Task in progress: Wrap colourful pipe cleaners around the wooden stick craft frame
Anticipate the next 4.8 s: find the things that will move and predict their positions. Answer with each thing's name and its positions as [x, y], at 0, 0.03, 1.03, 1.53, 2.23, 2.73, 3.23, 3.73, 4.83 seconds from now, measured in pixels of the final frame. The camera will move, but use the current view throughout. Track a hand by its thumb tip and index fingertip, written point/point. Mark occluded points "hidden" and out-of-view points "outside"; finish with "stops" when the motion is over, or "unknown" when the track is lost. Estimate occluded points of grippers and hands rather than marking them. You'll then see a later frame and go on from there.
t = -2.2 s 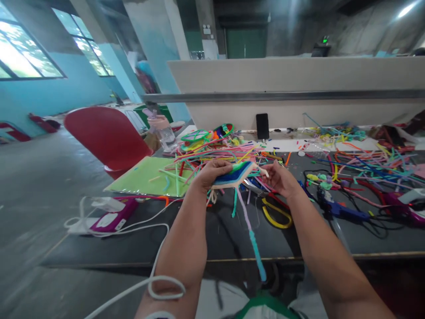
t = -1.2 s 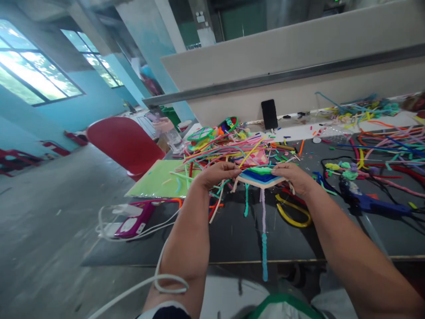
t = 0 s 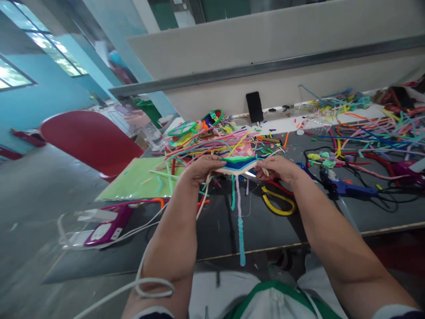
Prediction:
striped pipe cleaner craft with lilac and teal stem: [237, 165] [237, 165] [244, 170] [246, 172] [256, 144] [256, 147] [255, 147] [253, 150] [257, 154]
left hand: [227, 165]/[226, 167] [227, 164]/[226, 167] [236, 171]/[235, 171] [241, 180]/[241, 175] [238, 175]/[249, 168] [249, 181]/[260, 180] [251, 181]/[264, 185] [244, 163]/[261, 189] [206, 167]/[216, 175]
right hand: [256, 163]/[256, 170] [256, 163]/[256, 170] [255, 168]/[253, 166] [256, 172]/[255, 171] [273, 147]/[270, 144] [272, 148]/[269, 145] [271, 150]/[269, 147] [270, 151]/[266, 148] [272, 151]/[269, 150]

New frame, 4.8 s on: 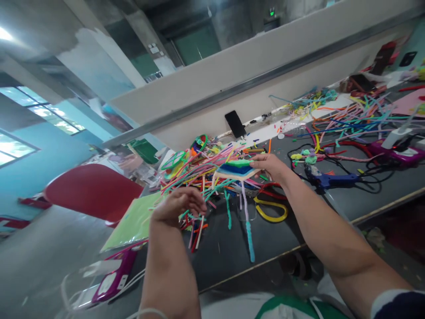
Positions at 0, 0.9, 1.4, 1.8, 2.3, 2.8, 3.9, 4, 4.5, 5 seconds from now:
striped pipe cleaner craft with lilac and teal stem: [237, 170] [221, 193] [223, 199] [221, 203] [222, 209] [223, 209] [212, 210] stops
left hand: [191, 196]/[205, 199] [224, 186]/[224, 185] [234, 185]/[236, 185] [234, 187]/[234, 184] [227, 202]/[229, 196] [226, 204]/[226, 200] [231, 190]/[230, 190] stops
right hand: [249, 164]/[248, 164] [241, 175]/[242, 186] [239, 182]/[242, 190] [240, 181]/[239, 192] [240, 203]/[240, 206] [239, 200]/[239, 200] [238, 197]/[239, 200] [239, 197]/[238, 200] [233, 186]/[237, 193] [234, 191]/[237, 193]

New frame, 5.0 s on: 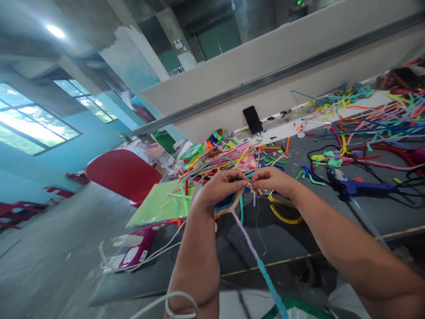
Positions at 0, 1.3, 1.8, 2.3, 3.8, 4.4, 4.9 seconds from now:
striped pipe cleaner craft with lilac and teal stem: [227, 202] [226, 203] [218, 202] [218, 201] [228, 198] [230, 200] [232, 199]
scissors with yellow and red handles: [276, 201] [276, 201] [276, 201] [280, 202] [286, 206] [289, 208] [291, 213]
left hand: [249, 183]/[248, 185] [248, 186]/[247, 188] [238, 183]/[238, 185] [234, 180]/[235, 182] [243, 177]/[243, 176] [249, 183]/[248, 184] [248, 188]/[246, 182]
right hand: [252, 186]/[254, 189] [253, 189]/[251, 189] [270, 191]/[266, 188] [287, 209]/[278, 188] [279, 215]/[282, 197] [282, 216]/[281, 201] [284, 220]/[281, 208]

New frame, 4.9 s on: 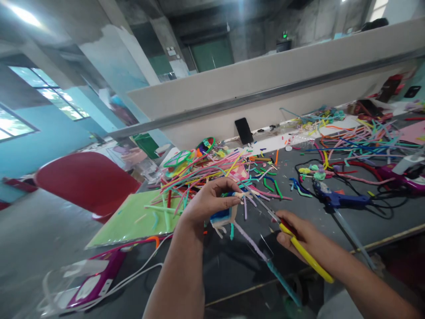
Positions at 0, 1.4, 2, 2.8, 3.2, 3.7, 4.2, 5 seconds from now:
striped pipe cleaner craft with lilac and teal stem: [224, 214] [224, 217] [227, 223] [230, 219] [229, 219] [210, 217] [211, 229] [229, 219]
scissors with yellow and red handles: [283, 227] [276, 220] stops
left hand: [241, 201]/[239, 194] [241, 202]/[240, 197] [250, 210]/[249, 208] [253, 206]/[252, 201] [250, 199]/[249, 199] [205, 185]/[208, 183] [206, 195]/[213, 193] [251, 198]/[247, 197]
right hand: [277, 235]/[273, 221] [249, 204]/[250, 207] [259, 203]/[256, 207] [256, 203]/[260, 207] [254, 197]/[257, 202] [274, 203]/[271, 206] [278, 213]/[274, 214] [247, 200]/[251, 200]

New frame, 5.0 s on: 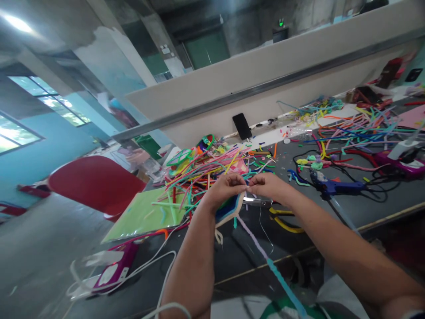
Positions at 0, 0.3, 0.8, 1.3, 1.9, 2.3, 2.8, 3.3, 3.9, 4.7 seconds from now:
striped pipe cleaner craft with lilac and teal stem: [230, 208] [237, 194] [251, 171] [252, 169] [249, 166] [244, 167] [242, 170] [244, 167] stops
left hand: [249, 189]/[245, 188] [231, 170]/[233, 172] [230, 175]/[234, 184] [236, 180]/[234, 187] unknown
right hand: [246, 190]/[250, 191] [253, 181]/[255, 185] [269, 167]/[272, 170] [272, 166]/[274, 169] [272, 164]/[273, 167] [270, 166]/[268, 169] [267, 175]/[267, 175] [267, 168]/[265, 169] stops

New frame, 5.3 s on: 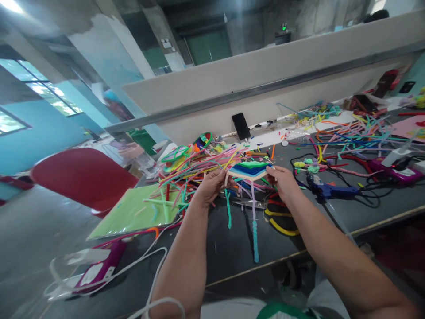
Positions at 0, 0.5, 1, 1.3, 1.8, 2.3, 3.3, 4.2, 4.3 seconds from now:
left hand: [226, 172]/[230, 178] [230, 176]/[230, 182] [229, 175]/[229, 180] [228, 176]/[228, 179] [230, 176]/[230, 181] [235, 177]/[235, 181] unknown
right hand: [266, 167]/[266, 173] [265, 169]/[267, 174] [266, 167]/[265, 171] [270, 162]/[266, 168] [267, 167]/[266, 170] [272, 168]/[267, 167] [261, 184]/[256, 167] [277, 174]/[279, 161] [277, 174]/[279, 161]

